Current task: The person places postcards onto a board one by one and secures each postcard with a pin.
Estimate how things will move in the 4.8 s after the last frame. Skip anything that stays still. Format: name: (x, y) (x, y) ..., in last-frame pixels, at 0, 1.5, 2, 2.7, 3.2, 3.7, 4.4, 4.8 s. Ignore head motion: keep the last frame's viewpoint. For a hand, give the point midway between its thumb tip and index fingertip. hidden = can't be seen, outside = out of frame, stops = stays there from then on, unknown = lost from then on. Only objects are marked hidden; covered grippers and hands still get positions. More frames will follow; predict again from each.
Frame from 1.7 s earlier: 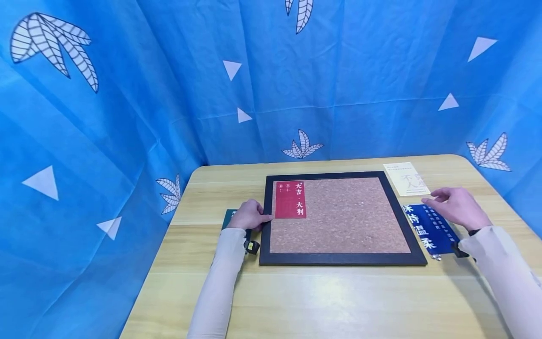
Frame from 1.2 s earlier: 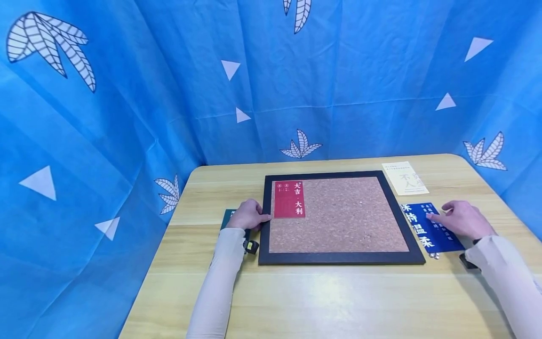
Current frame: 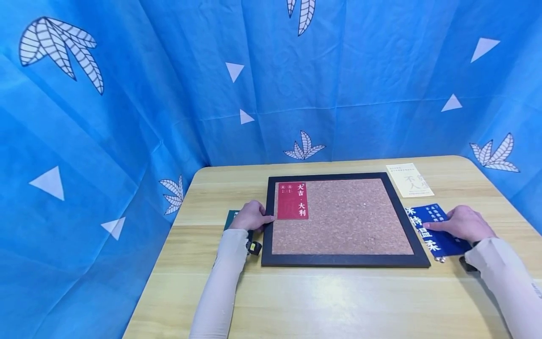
blue postcard with white characters: (437, 229) hidden (437, 211) (408, 199) (390, 196) (376, 196) (350, 198) (341, 198)
left hand: (267, 218) (267, 220) (267, 220) (267, 219) (266, 218) (265, 207) stops

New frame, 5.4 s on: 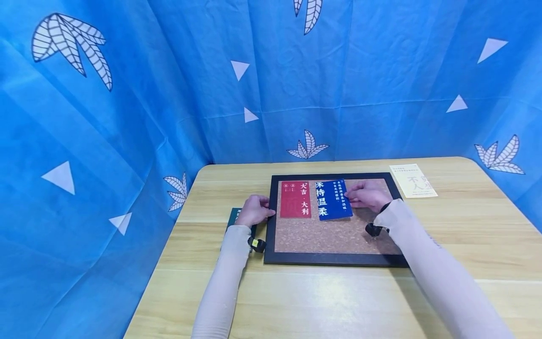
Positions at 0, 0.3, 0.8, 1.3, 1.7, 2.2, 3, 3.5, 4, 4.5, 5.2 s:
right hand: (344, 195) (343, 194) (339, 196) (338, 197) (339, 197) (339, 196) (336, 193) (337, 186) (347, 187) (369, 192) (413, 217)

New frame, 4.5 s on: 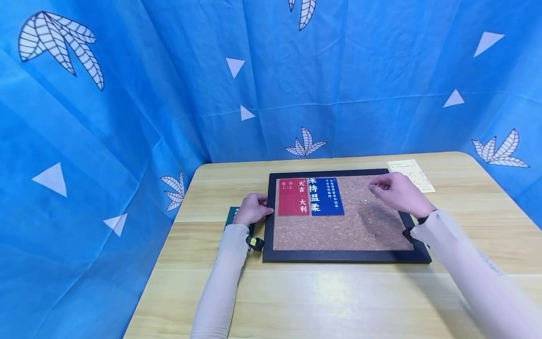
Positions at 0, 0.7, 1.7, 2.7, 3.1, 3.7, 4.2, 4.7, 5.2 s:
small metal pin: hidden (443, 253) (443, 253) (443, 255) (444, 255) (442, 240) (414, 220) (388, 201) (366, 191)
right hand: (367, 189) (411, 214) (439, 249) (443, 256) (445, 257) (440, 240) (413, 219) (386, 204) (365, 192)

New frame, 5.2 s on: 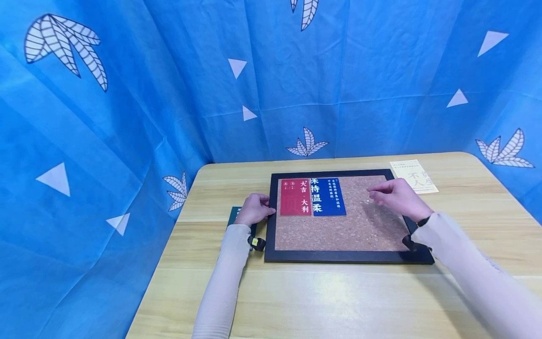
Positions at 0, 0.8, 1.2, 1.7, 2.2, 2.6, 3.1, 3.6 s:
small metal pin: (368, 191) (355, 180) (349, 178) hidden hidden hidden hidden hidden
right hand: (367, 192) (354, 183) (348, 180) (347, 180) (343, 178) (338, 178) stops

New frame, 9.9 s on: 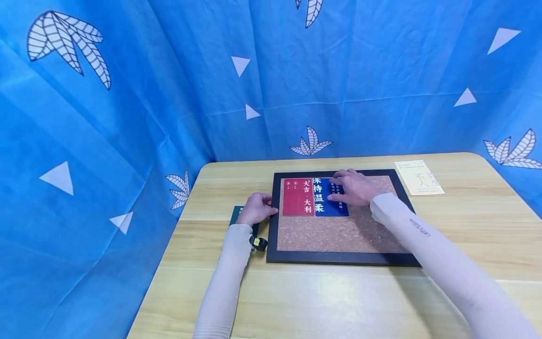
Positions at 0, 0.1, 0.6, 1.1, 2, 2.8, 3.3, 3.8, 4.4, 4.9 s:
right hand: (327, 189) (331, 185) (369, 169) (407, 158) (437, 182) (430, 192) (430, 194) (441, 190) (443, 179) (439, 173)

